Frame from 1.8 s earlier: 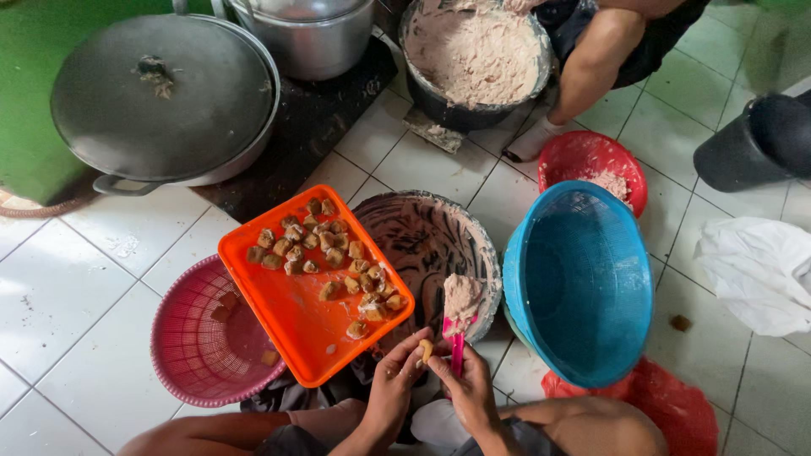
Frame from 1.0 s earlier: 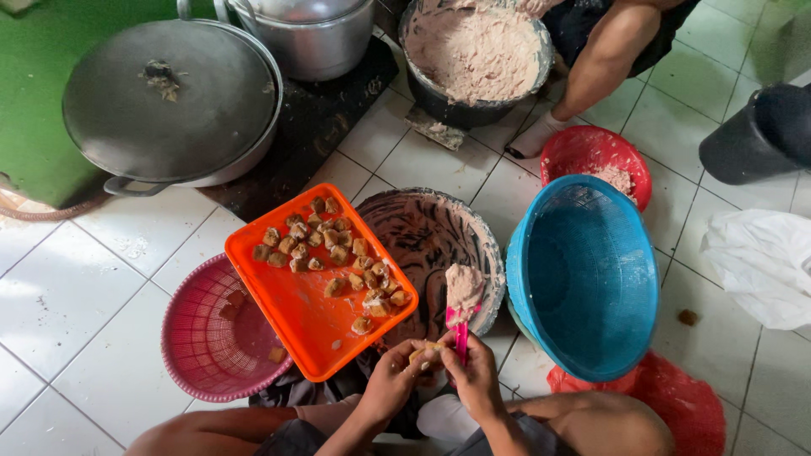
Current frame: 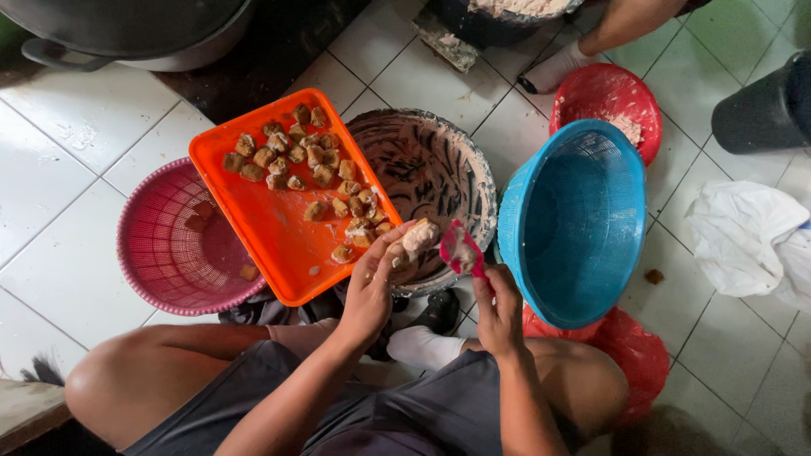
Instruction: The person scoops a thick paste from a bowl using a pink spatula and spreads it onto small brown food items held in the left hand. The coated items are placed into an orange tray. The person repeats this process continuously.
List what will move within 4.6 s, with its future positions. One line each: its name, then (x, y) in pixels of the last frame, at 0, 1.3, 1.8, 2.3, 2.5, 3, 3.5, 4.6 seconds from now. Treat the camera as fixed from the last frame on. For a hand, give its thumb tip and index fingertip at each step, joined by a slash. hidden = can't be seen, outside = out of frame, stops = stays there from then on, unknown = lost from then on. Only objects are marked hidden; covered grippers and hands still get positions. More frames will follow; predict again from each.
pink spatula: (465, 255) (432, 265) (450, 250) (463, 240) (447, 240) (385, 295) (444, 262) (435, 243)
brown fried tofu piece: (413, 241) (385, 252) (288, 194) (262, 218) stops
left hand: (397, 247)/(416, 228) (389, 257)/(381, 242) (290, 203)/(274, 201) (266, 227)/(251, 213) (271, 268)/(262, 259) (184, 266)/(171, 252) (207, 262)/(190, 255) (245, 217)/(236, 198)
right hand: (476, 277)/(471, 274) (453, 290)/(447, 286) (465, 279)/(448, 281) (465, 259)/(461, 257) (456, 259)/(456, 258) (391, 296)/(388, 298) (454, 280)/(452, 274) (412, 268)/(415, 262)

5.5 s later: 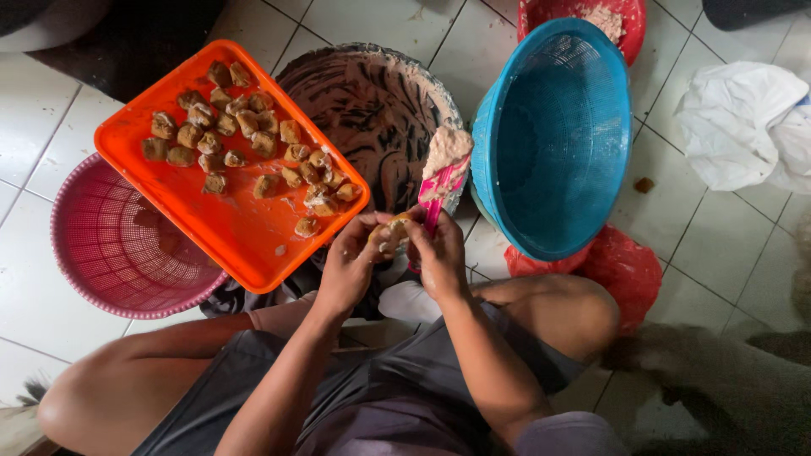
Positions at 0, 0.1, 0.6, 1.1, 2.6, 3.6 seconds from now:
pink spatula: (438, 187) (425, 193) (410, 220) (428, 204) (431, 202) hidden
brown fried tofu piece: (394, 232) (390, 227) (393, 207) (399, 206) (317, 213) (327, 215)
left hand: (383, 236)/(389, 229) (382, 223)/(385, 227) (375, 221)/(381, 195) (387, 239)/(386, 193) (303, 220)/(296, 201) (185, 246)/(173, 242)
right hand: (409, 223)/(408, 215) (404, 227)/(402, 220) (419, 244)/(411, 243) (438, 230)/(439, 219) (441, 233)/(426, 226) (404, 228)/(392, 227)

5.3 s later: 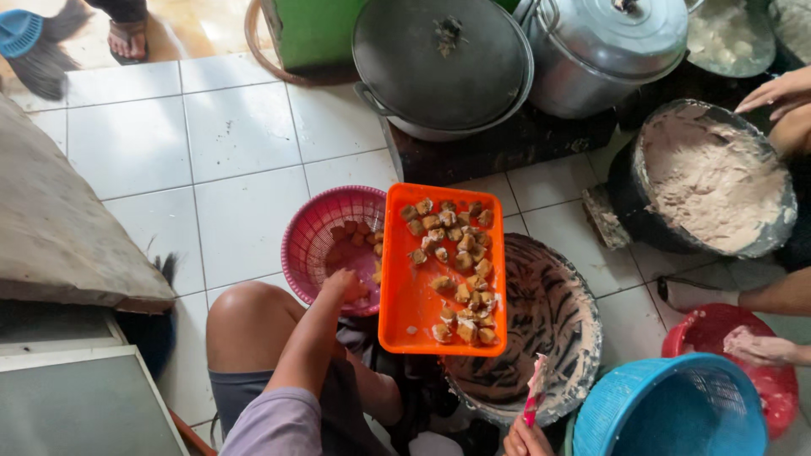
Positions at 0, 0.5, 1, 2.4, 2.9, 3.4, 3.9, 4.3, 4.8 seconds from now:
pink spatula: (533, 393) hidden hidden (557, 382) (531, 374) (569, 384) (534, 374) (532, 365) (549, 392)
brown fried tofu piece: hidden hidden hidden (501, 389) (518, 355) (524, 352) (506, 329) (496, 311) (450, 280)
left hand: (363, 295)/(354, 284) (352, 235)/(353, 209) (345, 220)/(339, 202) (505, 378)/(507, 386) (519, 357)/(527, 353) (534, 371)/(537, 348) (523, 340)/(535, 321) (503, 324)/(511, 305) (454, 295)/(455, 269)

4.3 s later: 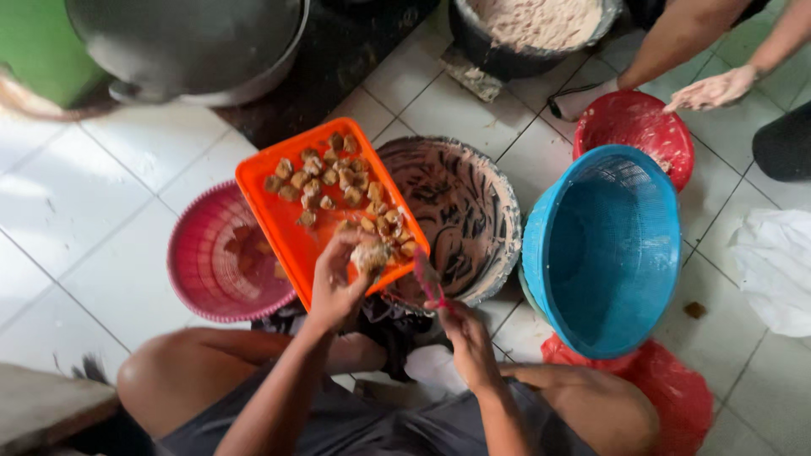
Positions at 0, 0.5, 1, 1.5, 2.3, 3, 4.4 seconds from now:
pink spatula: (430, 281) (461, 291) (500, 259) (447, 273) (438, 238) (428, 203) (494, 224)
brown fried tofu piece: (369, 257) (336, 250) stops
left hand: (372, 268)/(370, 245) (339, 263)/(325, 239) unknown
right hand: (444, 310)/(429, 308) (469, 303)/(452, 304) (505, 254)/(498, 248) (445, 277)/(443, 273) (420, 241)/(410, 251) (437, 213)/(433, 240) (472, 259)/(472, 261)

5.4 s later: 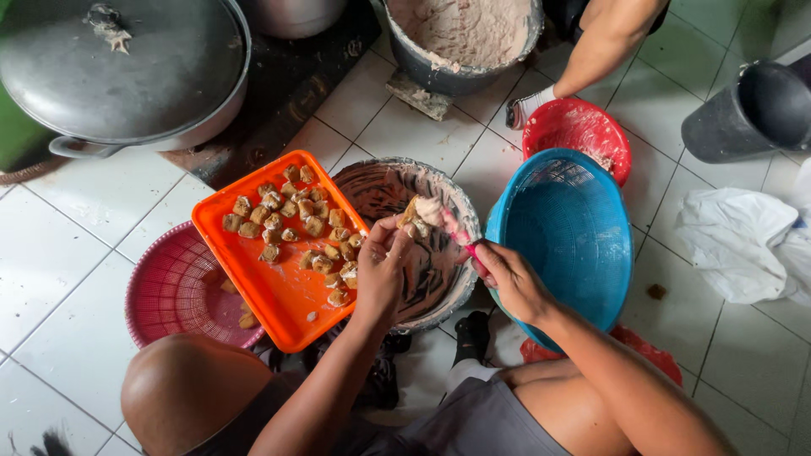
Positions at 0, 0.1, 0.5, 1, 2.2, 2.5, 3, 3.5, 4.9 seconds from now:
pink spatula: (457, 234) (448, 235) (462, 225) (433, 255) (450, 229) (427, 269) (403, 293) (377, 318) (457, 192)
brown fried tofu piece: (416, 218) (415, 221) (416, 227) (386, 250) (282, 232) stops
left hand: (405, 230)/(409, 224) (407, 231)/(410, 222) (421, 245)/(414, 221) (393, 255)/(383, 232) (184, 320)/(175, 311) (242, 339)/(233, 320) (245, 342)/(235, 333) (244, 340)/(232, 336) (428, 235)/(421, 225)
right hand: (480, 247)/(463, 264) (476, 247)/(465, 256) (486, 246)/(489, 234) (472, 263)/(465, 268) (461, 241)/(449, 259) (447, 286)/(444, 279) (413, 311)/(415, 314) (396, 323)/(393, 323) (435, 245)/(439, 230)

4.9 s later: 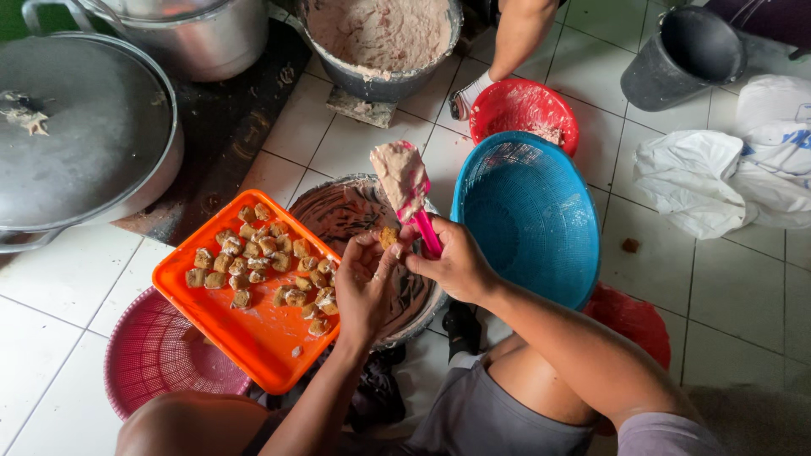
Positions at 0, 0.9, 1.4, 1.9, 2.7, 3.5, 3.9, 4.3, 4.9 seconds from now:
pink spatula: (414, 203) (421, 218) (423, 225) (408, 232) (420, 228) (423, 253) (424, 260) (435, 258) (395, 340)
brown fried tofu piece: (389, 238) (379, 232) (365, 229) (378, 236) (354, 261) (277, 307) stops
left hand: (396, 249)/(388, 241) (362, 240)/(374, 240) (350, 245)/(357, 243) (374, 253)/(361, 234) (349, 267)/(345, 259) unknown
right hand: (405, 258)/(406, 242) (434, 235)/(414, 249) (441, 249)/(438, 243) (431, 251)/(434, 237) (445, 253)/(431, 261) (434, 265)/(426, 272) (451, 272)/(444, 262) (443, 269)/(448, 268) (414, 336)/(413, 336)

